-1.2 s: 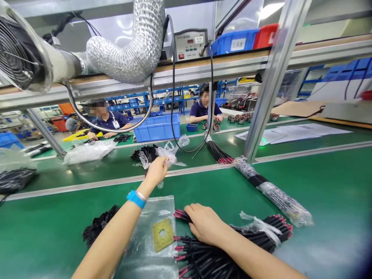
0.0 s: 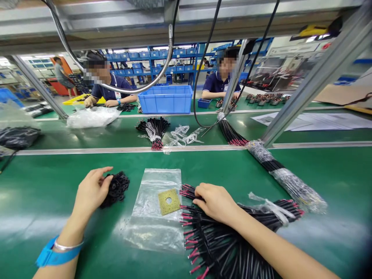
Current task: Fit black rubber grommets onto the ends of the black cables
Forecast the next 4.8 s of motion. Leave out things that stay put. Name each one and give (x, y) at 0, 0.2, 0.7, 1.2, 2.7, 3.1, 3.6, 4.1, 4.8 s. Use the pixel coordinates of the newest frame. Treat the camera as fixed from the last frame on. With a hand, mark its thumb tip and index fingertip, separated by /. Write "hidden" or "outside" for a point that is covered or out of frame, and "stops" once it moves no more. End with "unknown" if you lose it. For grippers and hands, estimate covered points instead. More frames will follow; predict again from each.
fanned bundle of black cables with red tips: (235, 232) (236, 232) (238, 231) (240, 230) (239, 223) (241, 226) stops
black rubber grommet: hidden (131, 180) (172, 188) (178, 198) (184, 191) (188, 191) (194, 192) (198, 196) (197, 206)
left hand: (110, 177)/(110, 170) (133, 179)/(131, 176) (173, 189)/(173, 187) (176, 200)/(173, 204) (186, 194)/(177, 188) (194, 197)/(183, 188) (196, 194)/(188, 192) (203, 201)/(197, 198) (189, 223)/(196, 211)
right hand: (197, 199)/(200, 197) (197, 201)/(199, 200) (201, 198)/(198, 199) (198, 198)/(198, 197) (202, 193)/(202, 195) (207, 197)/(204, 195) (204, 195)/(205, 196) stops

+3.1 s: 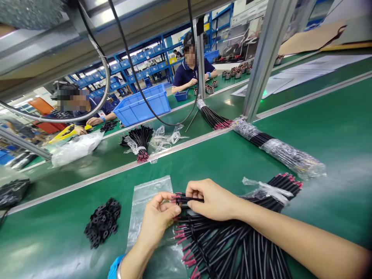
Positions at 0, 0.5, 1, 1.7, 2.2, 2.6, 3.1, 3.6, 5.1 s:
fanned bundle of black cables with red tips: (235, 229) (236, 227) (236, 225) (235, 225) (215, 222) (236, 225) (242, 225) (242, 222) (240, 228)
black rubber grommet: (176, 202) (182, 202) (188, 204) (185, 220) hidden hidden hidden hidden hidden
black rubber grommet: hidden hidden hidden hidden hidden hidden (117, 205) (150, 213) (169, 201)
left hand: (181, 209)/(173, 200) (184, 205)/(177, 203) (192, 211)/(188, 206) (179, 245)/(186, 225) (110, 219)/(114, 212) (116, 212)/(117, 209) (113, 212)/(115, 208) (149, 215)/(150, 209) (165, 198)/(158, 194)
right hand: (194, 205)/(192, 203) (191, 204)/(193, 204) (192, 205)/(193, 204) (192, 203)/(192, 202) (191, 205)/(184, 195) (192, 203)/(187, 201) (197, 209)/(190, 199) (198, 209)/(190, 204) (190, 203)/(191, 204)

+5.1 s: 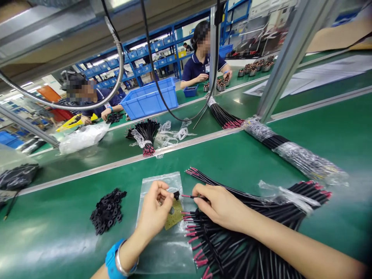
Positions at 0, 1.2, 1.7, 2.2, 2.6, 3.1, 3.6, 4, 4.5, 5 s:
fanned bundle of black cables with red tips: (250, 229) (251, 227) (250, 227) (251, 229) (250, 232) (250, 229) (248, 228) (246, 228) (230, 223) (248, 230)
black rubber grommet: (176, 195) (179, 198) (189, 198) (198, 201) (200, 204) hidden hidden hidden hidden hidden
black rubber grommet: hidden hidden hidden hidden hidden hidden hidden hidden (122, 198) (175, 207)
left hand: (172, 193)/(165, 188) (177, 205)/(174, 195) (194, 204)/(187, 196) (202, 207)/(197, 198) (205, 211)/(198, 196) (200, 230)/(203, 219) (202, 234)/(207, 222) (198, 232)/(202, 215) (120, 199)/(123, 196) (170, 210)/(179, 208)
right hand: (198, 199)/(198, 200) (199, 201)/(197, 200) (203, 201)/(202, 202) (201, 201)/(199, 199) (199, 206)/(197, 202) (207, 195)/(210, 194) (207, 195)/(205, 193) (203, 195)/(198, 194) (202, 199)/(201, 196) (201, 202)/(206, 203)

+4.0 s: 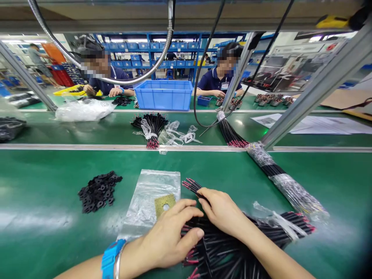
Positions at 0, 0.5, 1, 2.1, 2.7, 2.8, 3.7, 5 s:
fanned bundle of black cables with red tips: (244, 239) (225, 231) (243, 241) (244, 238) (244, 237) (244, 238) (244, 241) (243, 245)
black rubber grommet: hidden (119, 181) (176, 204) (191, 198) (194, 202) (194, 202) (202, 204) hidden
left hand: (199, 232)/(204, 217) (117, 182)/(119, 179) (170, 205)/(179, 205) (193, 204)/(182, 188) (198, 209)/(194, 200) (199, 210)/(194, 200) (208, 212)/(202, 203) (104, 196)/(102, 188)
right hand: (203, 199)/(197, 197) (201, 203)/(200, 200) (202, 205)/(205, 207) (203, 205)/(202, 206) (206, 204)/(206, 208) (205, 204)/(206, 209) (203, 205)/(206, 204) (202, 211)/(206, 217)

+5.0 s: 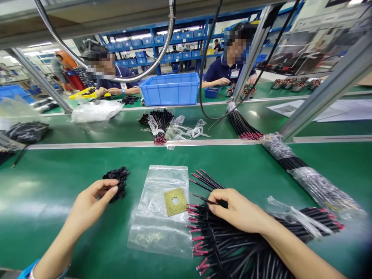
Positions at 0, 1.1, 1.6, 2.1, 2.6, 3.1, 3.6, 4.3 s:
fanned bundle of black cables with red tips: (256, 240) (229, 224) (254, 236) (255, 236) (255, 235) (255, 235) (252, 230) (255, 230)
black rubber grommet: hidden hidden (154, 195) (186, 198) (164, 168) (190, 182) (189, 185) (197, 192)
left hand: (116, 189)/(114, 183) (144, 196)/(150, 192) (154, 198)/(151, 195) (180, 201)/(188, 193) (167, 172)/(166, 168) (188, 181)/(180, 178) (184, 190)/(180, 185) (196, 200)/(192, 186)
right hand: (211, 205)/(215, 211) (208, 203)/(206, 199) (210, 204)/(206, 197) (209, 201)/(205, 195) (209, 194)/(204, 192) (210, 194)/(207, 196) (209, 195)/(206, 198) (212, 201)/(206, 201)

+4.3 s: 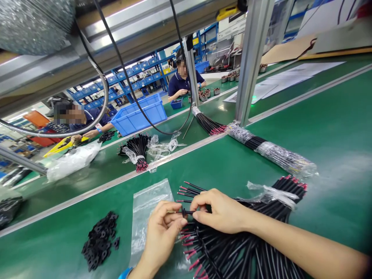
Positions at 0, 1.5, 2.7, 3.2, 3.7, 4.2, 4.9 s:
fanned bundle of black cables with red tips: (241, 229) (242, 230) (241, 225) (245, 226) (247, 228) (225, 234) (243, 232)
yellow square plate with a hole: (166, 227) (166, 227) (168, 219) (165, 216) (165, 220) stops
black rubber grommet: (184, 212) (194, 233) hidden hidden hidden hidden hidden
black rubber grommet: hidden hidden hidden hidden hidden (116, 246) (145, 224)
left hand: (184, 221)/(178, 206) (191, 245)/(194, 229) (150, 222)/(151, 220) (149, 218)/(150, 218) (145, 241)/(151, 237) (111, 250)/(115, 245) (141, 225)/(143, 224)
right hand: (197, 215)/(194, 217) (202, 208)/(202, 204) (207, 201)/(206, 202) (206, 199)/(206, 199) (207, 199)/(204, 198) (196, 207)/(209, 205) (199, 201)/(203, 200)

